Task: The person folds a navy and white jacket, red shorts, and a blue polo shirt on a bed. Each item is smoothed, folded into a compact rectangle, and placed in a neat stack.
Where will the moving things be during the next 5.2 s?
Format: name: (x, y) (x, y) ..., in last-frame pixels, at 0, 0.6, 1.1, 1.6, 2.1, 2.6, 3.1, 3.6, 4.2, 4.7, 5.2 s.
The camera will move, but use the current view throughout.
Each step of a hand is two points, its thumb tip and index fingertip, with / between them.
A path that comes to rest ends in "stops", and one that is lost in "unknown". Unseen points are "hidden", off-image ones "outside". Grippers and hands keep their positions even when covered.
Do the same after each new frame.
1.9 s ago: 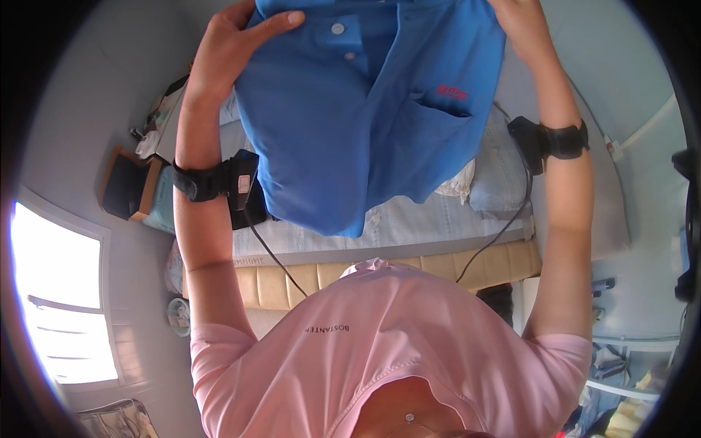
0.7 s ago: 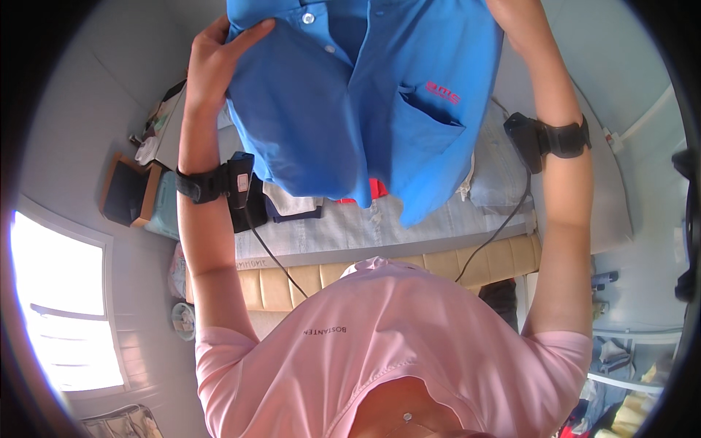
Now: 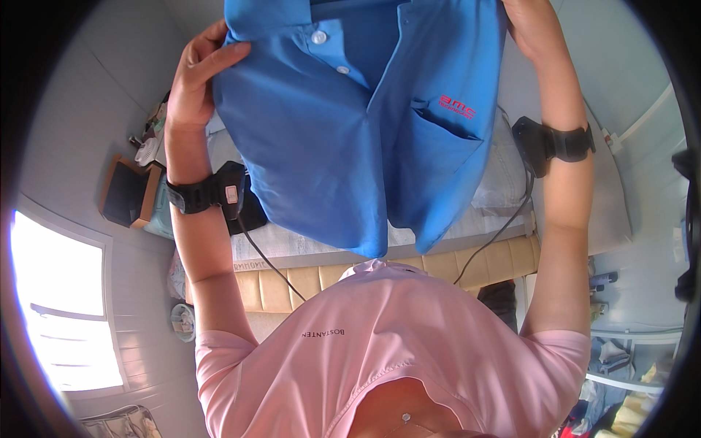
blue polo shirt: (367, 126) (361, 122) (358, 118) (361, 125) (358, 123) (356, 126) (359, 124) (361, 130) (402, 90) (418, 89) (441, 92)
left hand: (235, 46)/(254, 25) (256, 49)/(270, 36) (273, 41)/(286, 38) (284, 44)/(298, 23) (276, 31)/(279, 21) (279, 65)/(278, 56) (243, 37)/(242, 37) (267, 53)/(265, 44) (283, 46)/(278, 40) (284, 18)/(284, 16) outside
right hand: outside outside outside/(454, 6) outside (451, 8)/outside (433, 35)/(433, 26) (444, 6)/(464, 13) (473, 19)/(468, 16) outside outside outside

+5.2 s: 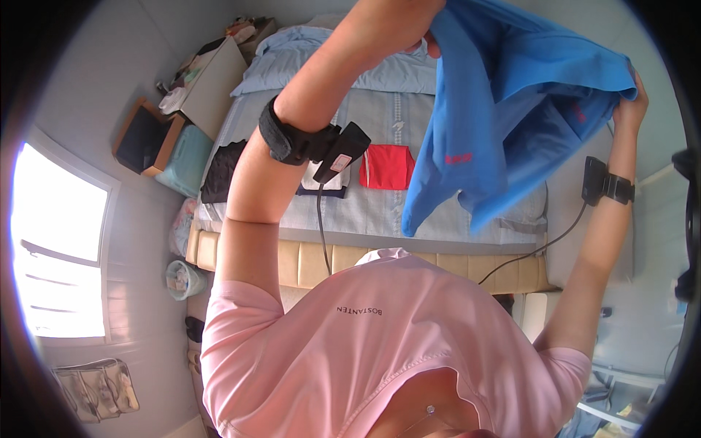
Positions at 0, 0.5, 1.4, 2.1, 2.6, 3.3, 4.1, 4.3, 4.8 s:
blue polo shirt: (509, 115) (516, 110) (509, 113) (524, 138) (495, 125) (503, 117) (501, 183) (515, 206) (459, 200)
left hand: outside outside outside (581, 14)/outside (536, 11)/outside (343, 5)/(359, 7) (410, 137)/(413, 133) (424, 188)/(428, 185) (390, 137)/(391, 134)
right hand: (625, 65)/(624, 59) (627, 68)/(628, 62) (613, 64)/(614, 53) (580, 40)/(577, 42) (581, 46)/(580, 44) (630, 112)/(619, 99) (562, 184)/(558, 182) (577, 214)/(573, 210) (507, 150)/(503, 148)

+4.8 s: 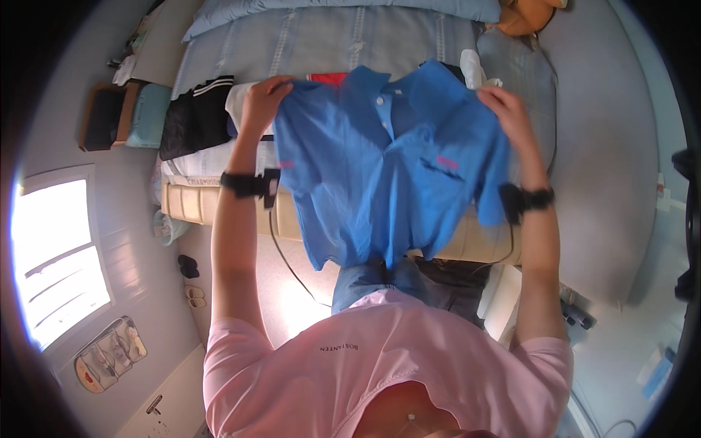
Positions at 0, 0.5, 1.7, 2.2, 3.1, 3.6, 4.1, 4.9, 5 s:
blue polo shirt: (386, 170) (381, 177) (382, 175) (371, 164) (375, 171) (378, 173) (386, 177) stops
left hand: (288, 86)/(293, 80) (319, 195)/(304, 183) (310, 148)/(311, 145) (286, 124)/(289, 120) (328, 161)/(326, 142) (336, 172)/(344, 157) (345, 161)/(345, 143) (402, 153)/(404, 146) (405, 151)/(407, 144)
right hand: (482, 99)/(478, 93) (429, 193)/(436, 185) (357, 164)/(355, 147) (323, 133)/(332, 123) (359, 139)/(362, 138) (367, 140)/(376, 134) (384, 153)/(388, 145) (465, 158)/(474, 153) (470, 158)/(482, 154)

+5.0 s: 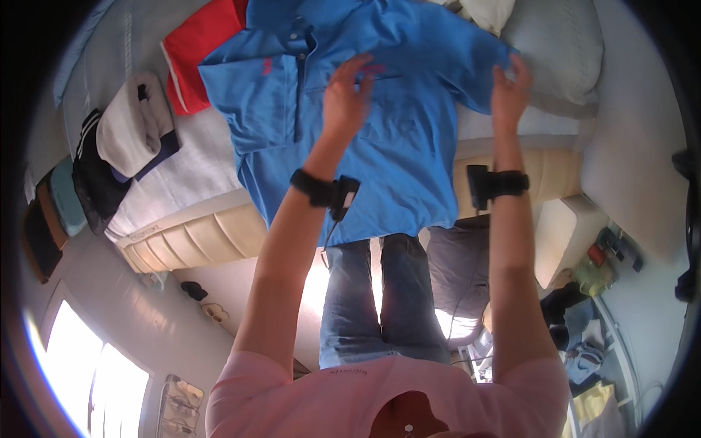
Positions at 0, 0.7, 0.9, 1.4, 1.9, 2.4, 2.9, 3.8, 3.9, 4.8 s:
blue polo shirt: (353, 126) (349, 119) (351, 116) (339, 119) (332, 123) stops
left hand: (367, 77)/(368, 62) (431, 43)/(427, 32) (427, 42)/(425, 32) (420, 35)/(422, 28) (327, 28)/(347, 22) (338, 45)/(346, 37) (313, 49)/(324, 40) (399, 192)/(388, 183) (398, 195)/(389, 186) (412, 212)/(408, 201)
right hand: (491, 61)/(509, 52) (494, 70)/(504, 68) (489, 69)/(499, 65) (485, 70)/(497, 67) (342, 109)/(349, 115) (321, 149)/(323, 155) (316, 152)/(317, 157) (380, 54)/(367, 59) (365, 71)/(359, 77) (370, 131)/(373, 128)

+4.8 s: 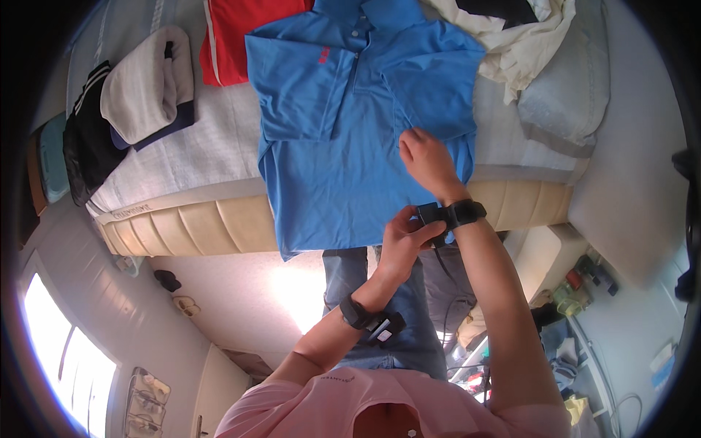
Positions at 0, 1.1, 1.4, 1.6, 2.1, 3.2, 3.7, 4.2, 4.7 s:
left hand: (439, 223)/(433, 213) (330, 61)/(341, 48) (341, 54)/(342, 44) (346, 44)/(347, 23) (332, 69)/(336, 41) (272, 124)/(269, 126) (268, 86)/(263, 88) (259, 68)/(248, 73) (256, 41)/(248, 47)
right hand: (400, 142)/(403, 139) (390, 87)/(402, 77) (422, 68)/(430, 66) (394, 58)/(401, 51) (385, 99)/(381, 82) (343, 100)/(330, 84) (333, 97)/(326, 73) (357, 87)/(353, 64) (469, 56)/(477, 60)

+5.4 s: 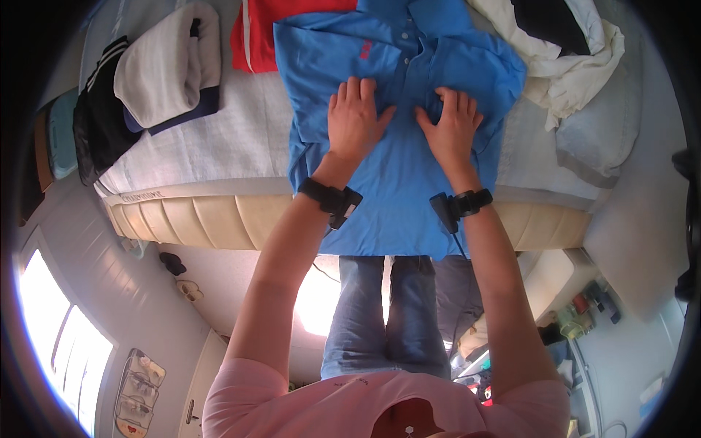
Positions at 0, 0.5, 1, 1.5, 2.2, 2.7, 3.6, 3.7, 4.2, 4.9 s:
blue polo shirt: (396, 134) (397, 137) (397, 139) (396, 141) (386, 155) (351, 150) (332, 163) (337, 163) (334, 166) (359, 151)
left hand: (378, 101)/(375, 90) (395, 97)/(392, 89) (410, 113)/(422, 88) (297, 201)/(288, 194) (320, 234)/(317, 230) (298, 235)/(303, 226) (310, 253)/(309, 253) (311, 251)/(307, 247) (312, 239)/(299, 233) (312, 243)/(306, 238)
right hand: (430, 107)/(437, 96) (429, 122)/(428, 110) (479, 97)/(489, 73) (482, 208)/(492, 204) (405, 266)/(419, 238) (307, 254)/(299, 226) outside (318, 6)/outside (318, 37)/(314, 22) (367, 259)/(376, 252)

